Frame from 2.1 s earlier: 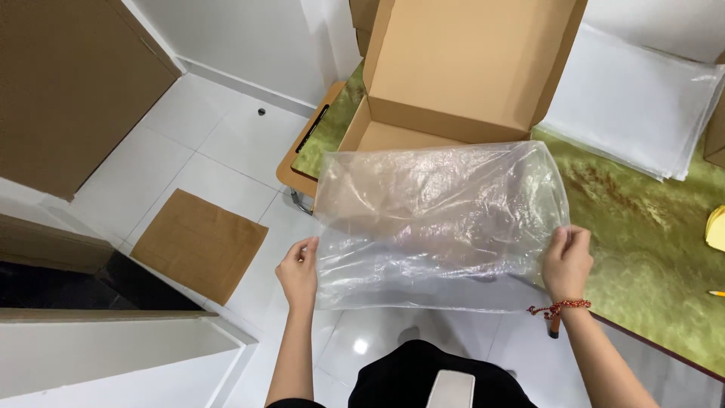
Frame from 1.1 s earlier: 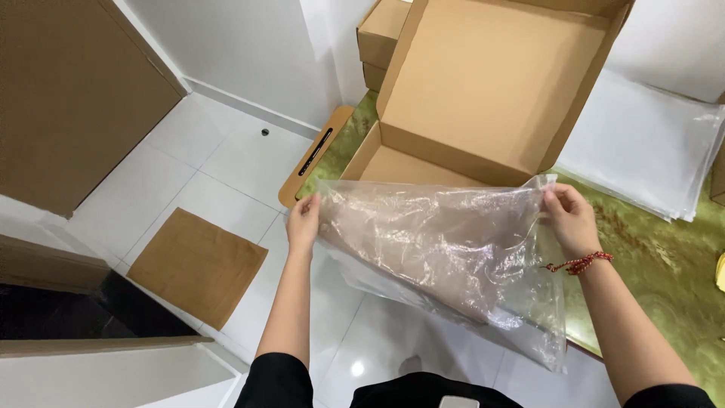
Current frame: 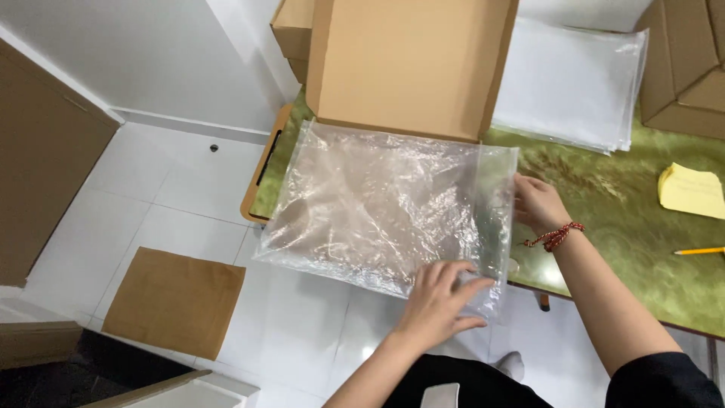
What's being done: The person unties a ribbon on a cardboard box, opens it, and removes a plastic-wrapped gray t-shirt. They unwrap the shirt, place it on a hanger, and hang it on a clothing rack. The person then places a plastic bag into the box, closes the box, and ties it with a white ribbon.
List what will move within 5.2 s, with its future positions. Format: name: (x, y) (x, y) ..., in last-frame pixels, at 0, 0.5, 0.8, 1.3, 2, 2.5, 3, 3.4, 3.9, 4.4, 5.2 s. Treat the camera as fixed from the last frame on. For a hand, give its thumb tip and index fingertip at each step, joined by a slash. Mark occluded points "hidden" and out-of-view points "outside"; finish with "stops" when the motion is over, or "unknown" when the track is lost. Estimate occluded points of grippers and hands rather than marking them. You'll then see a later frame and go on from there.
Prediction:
clear plastic zip bag: (391, 213) (394, 209) (388, 211) (390, 215) (386, 210) (381, 216) (393, 219) (420, 226) (548, 181) outside (563, 65)
left hand: (478, 314)/(484, 279) (491, 303)/(493, 297) (475, 288)/(475, 284) (453, 267)/(458, 269) (447, 244)/(453, 252) (355, 224)/(364, 227) (386, 226)/(397, 232) (321, 246)/(311, 236) (452, 249)/(442, 194) (576, 135)/(622, 84) (493, 92)/(470, 76)
right hand: (511, 174)/(511, 179) (501, 273)/(492, 292) (507, 271)/(503, 269) (466, 262)/(463, 260) (457, 249)/(460, 248) (534, 199)/(541, 199) (489, 211)/(475, 232) (516, 250)/(495, 214) (644, 250)/(656, 196) outside (618, 73)/(632, 36)

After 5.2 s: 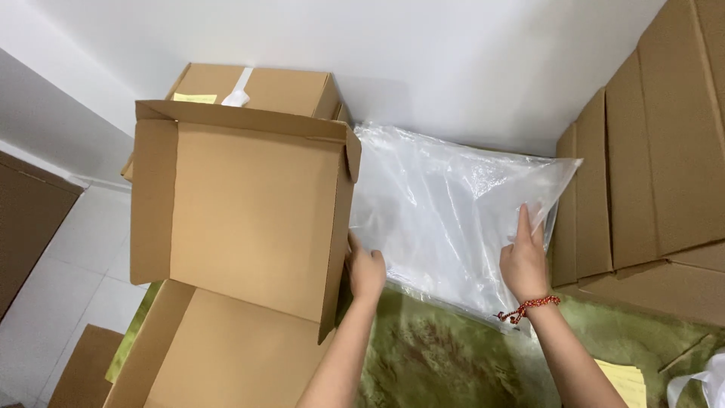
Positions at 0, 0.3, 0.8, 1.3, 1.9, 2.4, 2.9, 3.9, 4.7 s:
clear plastic zip bag: (453, 221) (452, 218) (451, 218) (451, 205) (425, 210) stops
empty cardboard mailer box: (240, 297) (240, 297) (240, 297) (240, 297) (240, 297) (251, 298) (202, 334) (157, 400) (136, 395)
left hand: (371, 253)/(349, 229) (375, 258)/(343, 255) (395, 276)/(364, 270) (457, 274)/(430, 270) (336, 341)/(369, 312) (148, 355)/(148, 347) (8, 382)/(52, 340) outside/(89, 377) outside/(65, 381)
right hand: (508, 248)/(523, 204) (495, 257)/(511, 219) (505, 273)/(520, 240) (486, 299)/(494, 269) (403, 268)/(415, 247) (333, 257)/(341, 228) (341, 285)/(352, 268) outside outside

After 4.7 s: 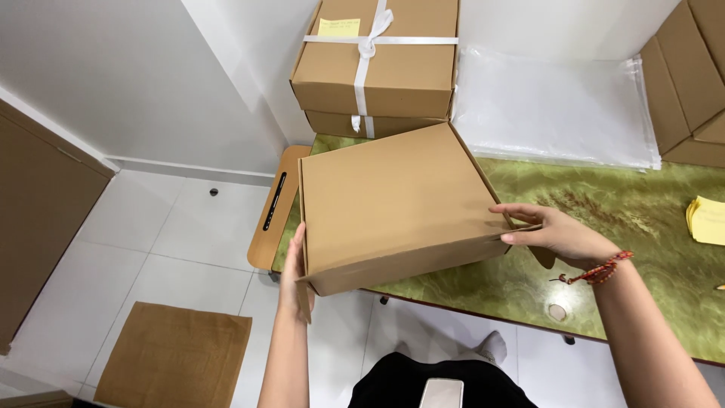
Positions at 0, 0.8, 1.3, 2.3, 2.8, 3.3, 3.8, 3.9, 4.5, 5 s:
empty cardboard mailer box: (399, 206) (423, 168) (426, 147) (474, 203) outside hidden hidden hidden hidden hidden
left hand: (291, 237)/(305, 222) (243, 172)/(269, 159) (258, 161)/(270, 136) (359, 203)/(353, 187) (596, 155)/(572, 92) unknown
right hand: (502, 240)/(489, 212) (572, 124)/(572, 94) (575, 96)/(561, 81) (617, 196)/(608, 187) outside unknown

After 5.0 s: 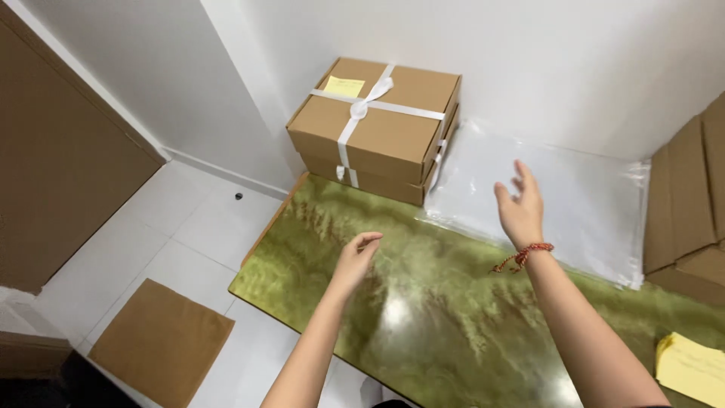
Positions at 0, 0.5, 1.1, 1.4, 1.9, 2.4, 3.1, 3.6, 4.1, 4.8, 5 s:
cardboard gift box: (376, 116) (376, 116) (369, 113) (376, 135) (394, 240) (389, 277) (388, 264) stops
yellow sticky note: (343, 86) (343, 86) (343, 86) (343, 86) (343, 86) (343, 86) (346, 254) (413, 274) (604, 354) (716, 385) (707, 382)
left hand: (377, 241)/(382, 235) (318, 236)/(327, 232) (318, 217)/(327, 214) (297, 209)/(303, 204) (309, 230)/(301, 211) (310, 269)/(306, 255) (320, 249)/(314, 248) (380, 250)/(382, 253) (582, 317)/(576, 322) (692, 381)/(691, 365) (681, 391)/(694, 365)
right hand: (500, 186)/(520, 162) (435, 176)/(428, 186) (418, 139)/(426, 172) (429, 171)/(440, 192) (498, 304)/(489, 293) (486, 339)/(479, 333) (394, 287)/(404, 262) (445, 279)/(454, 259) (672, 386)/(664, 376) outside outside

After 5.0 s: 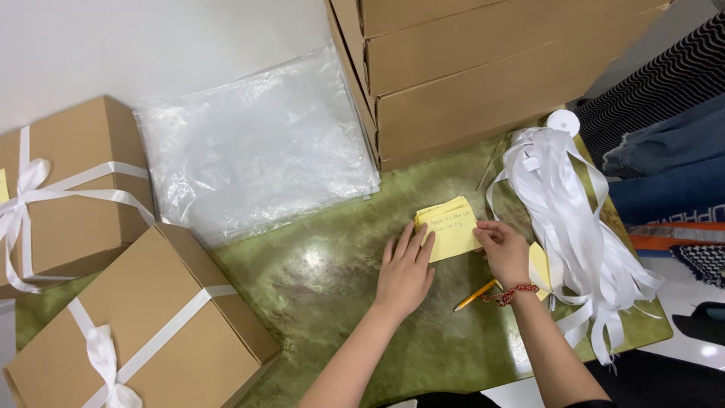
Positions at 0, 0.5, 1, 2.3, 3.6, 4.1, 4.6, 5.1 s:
cardboard gift box: (142, 340) (142, 340) (142, 340) (142, 340) (142, 340) (155, 355) (156, 353) (134, 372)
white ribbon: (111, 380) (111, 380) (111, 380) (117, 381) (167, 315) (168, 307) (174, 311) (153, 318)
left hand: (429, 269)/(430, 237) (423, 266)/(427, 237) (409, 287)/(411, 260) outside/(110, 402) (14, 405)/(24, 373) (146, 377)/(147, 349) outside outside
right hand: (478, 233)/(479, 228) (430, 253)/(429, 221) (414, 263)/(424, 230) (119, 392)/(100, 380) (154, 341)/(155, 309) (266, 320)/(272, 296) (180, 346)/(198, 310) (169, 344)/(171, 285)

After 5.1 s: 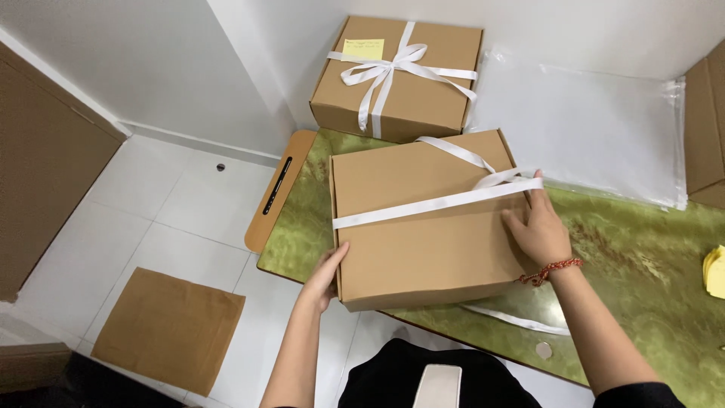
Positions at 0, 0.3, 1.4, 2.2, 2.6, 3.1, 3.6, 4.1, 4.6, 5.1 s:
cardboard gift box: (431, 221) (440, 215) (446, 216) (618, 251) (622, 263) (525, 233) (470, 218) (531, 330) stops
white ribbon: (498, 188) (527, 193) (447, 262) (391, 261) (420, 263) (242, 190) (319, 386) outside outside outside
left hand: (350, 235)/(345, 246) (342, 229)/(351, 232) (355, 228)/(325, 231) (360, 198)/(372, 195) (405, 231)/(412, 223) (200, 148)/(200, 145) (315, 328)/(295, 280) outside outside outside
right hand: (503, 213)/(535, 172) (584, 197)/(581, 188) (549, 242)/(544, 252) outside outside (635, 281)/(639, 283) (579, 268)/(584, 258) outside outside outside

